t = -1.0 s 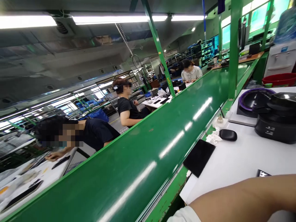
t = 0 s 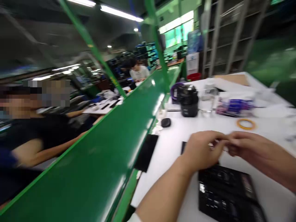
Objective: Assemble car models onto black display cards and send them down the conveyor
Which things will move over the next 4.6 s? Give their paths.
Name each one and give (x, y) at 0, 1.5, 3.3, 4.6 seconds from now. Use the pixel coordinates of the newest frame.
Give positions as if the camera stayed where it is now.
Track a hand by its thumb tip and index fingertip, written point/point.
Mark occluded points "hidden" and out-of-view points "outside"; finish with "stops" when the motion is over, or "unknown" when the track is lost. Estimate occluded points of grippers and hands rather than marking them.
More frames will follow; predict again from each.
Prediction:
black car model on display card: (227, 206) (239, 218) outside (166, 204)
tiny black car part: (228, 141) (197, 188) hidden hidden
left hand: (233, 144)/(235, 143) (191, 188)/(197, 189) (146, 208)/(152, 209) (166, 199)/(163, 191)
right hand: (230, 138)/(228, 146) outside unknown

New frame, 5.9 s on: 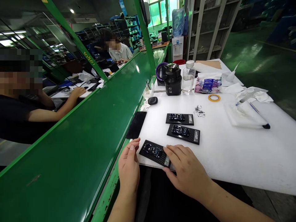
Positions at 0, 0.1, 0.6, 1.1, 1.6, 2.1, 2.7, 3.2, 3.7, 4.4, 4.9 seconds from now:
black car model on display card: (155, 153) (156, 153) (157, 152) (156, 149) (158, 147) (158, 147) (158, 149) (157, 148) (154, 148) (157, 152) (156, 151)
left hand: (134, 145)/(139, 144) (137, 149)/(140, 146) (145, 152)/(147, 150) (150, 153)/(152, 148) (161, 165)/(167, 163) (159, 166)/(164, 166) (153, 148)/(157, 147) (154, 148)/(155, 148) (150, 146)/(148, 137) (152, 148)/(150, 141) (150, 150)/(153, 140)
right hand: (167, 166)/(163, 150) (168, 165)/(164, 149) (168, 164)/(164, 149) (166, 163)/(164, 147) (167, 167)/(165, 172) (167, 167)/(165, 171) (167, 161)/(159, 149) (166, 161)/(158, 148) (166, 162)/(156, 150) stops

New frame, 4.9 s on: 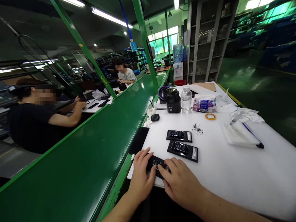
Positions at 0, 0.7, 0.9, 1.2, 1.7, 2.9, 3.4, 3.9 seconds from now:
left hand: (153, 165)/(155, 155) (154, 169)/(159, 165) (155, 168)/(159, 166) (150, 159)/(149, 161) (153, 166)/(153, 153) (155, 171)/(155, 157) (154, 165)/(154, 153) (156, 162)/(155, 154)

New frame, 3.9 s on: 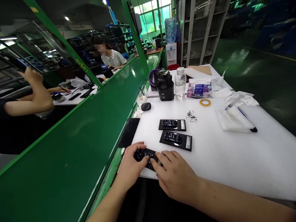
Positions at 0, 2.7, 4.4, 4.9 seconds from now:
black car model on display card: (148, 158) (141, 165) hidden outside
left hand: (147, 156)/(146, 147) (153, 161)/(147, 147) (139, 168)/(143, 152) outside

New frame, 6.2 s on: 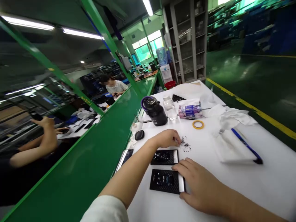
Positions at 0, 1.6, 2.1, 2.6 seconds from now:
tiny black car part: hidden (146, 131) (151, 135) (152, 138)
left hand: (180, 147)/(182, 145) (147, 134)/(149, 132) (151, 136)/(151, 134) (151, 138)/(152, 136)

